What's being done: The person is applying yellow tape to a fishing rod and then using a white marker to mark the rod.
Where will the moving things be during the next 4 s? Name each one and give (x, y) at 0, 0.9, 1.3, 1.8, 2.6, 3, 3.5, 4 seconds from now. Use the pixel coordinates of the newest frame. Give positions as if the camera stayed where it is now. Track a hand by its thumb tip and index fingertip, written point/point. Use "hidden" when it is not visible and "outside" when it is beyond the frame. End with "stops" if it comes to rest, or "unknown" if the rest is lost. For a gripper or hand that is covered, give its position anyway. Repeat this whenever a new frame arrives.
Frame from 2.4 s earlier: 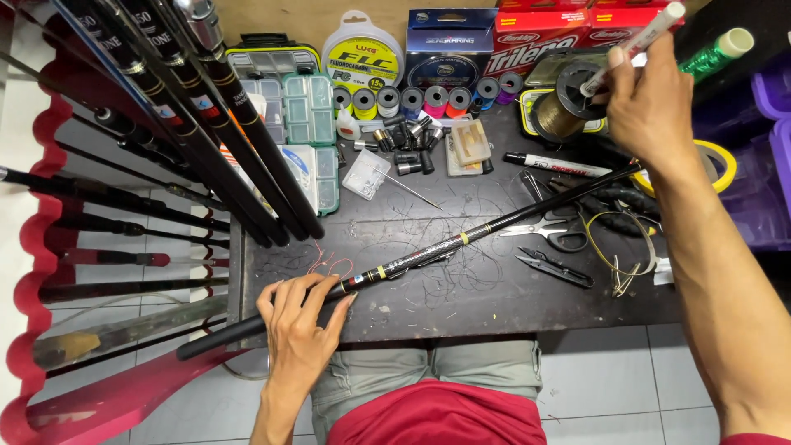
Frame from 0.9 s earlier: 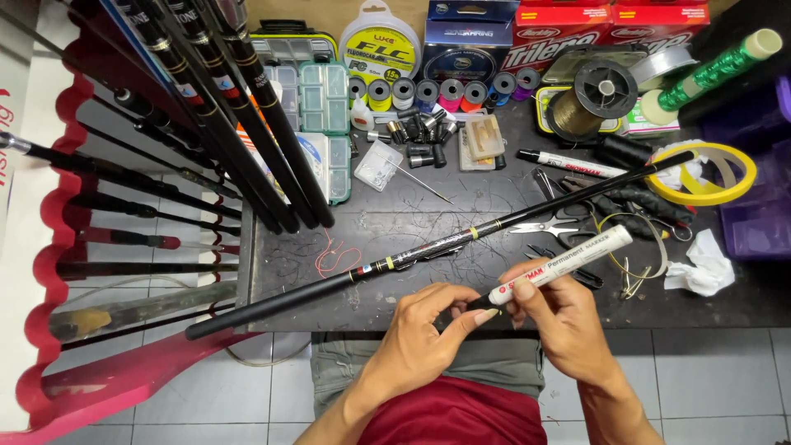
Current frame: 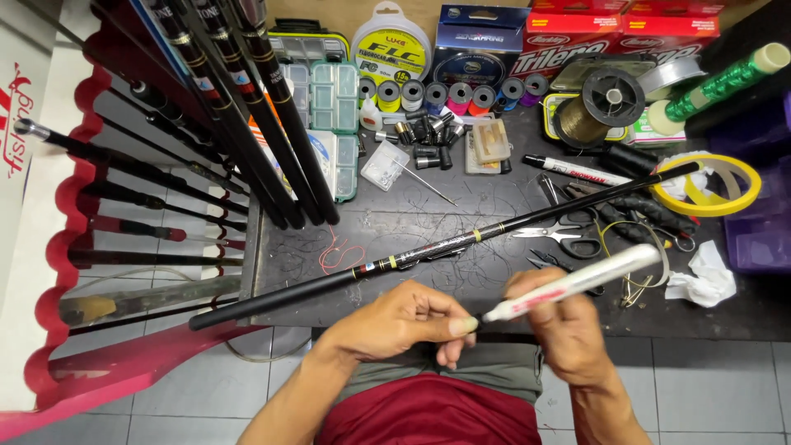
black fishing rod: (445, 246) (445, 246) (445, 246) (444, 248) (465, 286) (463, 269) (466, 258) (466, 255)
white Snowman marker: (571, 283) (617, 305) (600, 297) (584, 291) (629, 328) (616, 308) (554, 264) (507, 267)
left hand: (467, 328)/(471, 346) (357, 222)/(386, 204) (398, 221)/(396, 189) (358, 284)/(349, 267) (358, 306)/(352, 299) (367, 288)/(360, 281) (378, 272)/(368, 259) (381, 267)/(369, 254)
right hand: (536, 306)/(512, 297) (575, 292)/(569, 270) (553, 285)/(549, 261) (540, 278)/(530, 261) (583, 316)/(572, 288) (572, 295)/(559, 276) (505, 254)/(503, 233) (456, 261)/(452, 246)

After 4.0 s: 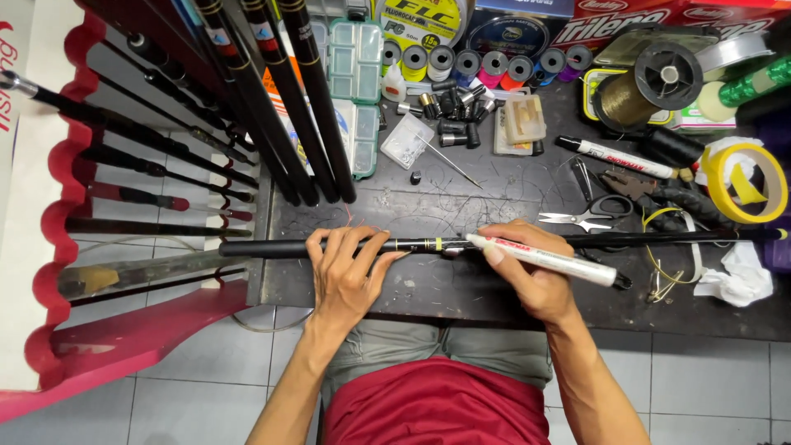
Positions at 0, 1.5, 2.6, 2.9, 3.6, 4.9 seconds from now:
black fishing rod: (494, 242) (474, 244) stops
white Snowman marker: (541, 258) (515, 257) (504, 263) (506, 260) stops
right hand: (486, 250)/(480, 233) (465, 244)/(465, 236) (457, 249)/(459, 235) (455, 241)/(452, 242) (456, 238)/(454, 249) (458, 237)/(454, 249)

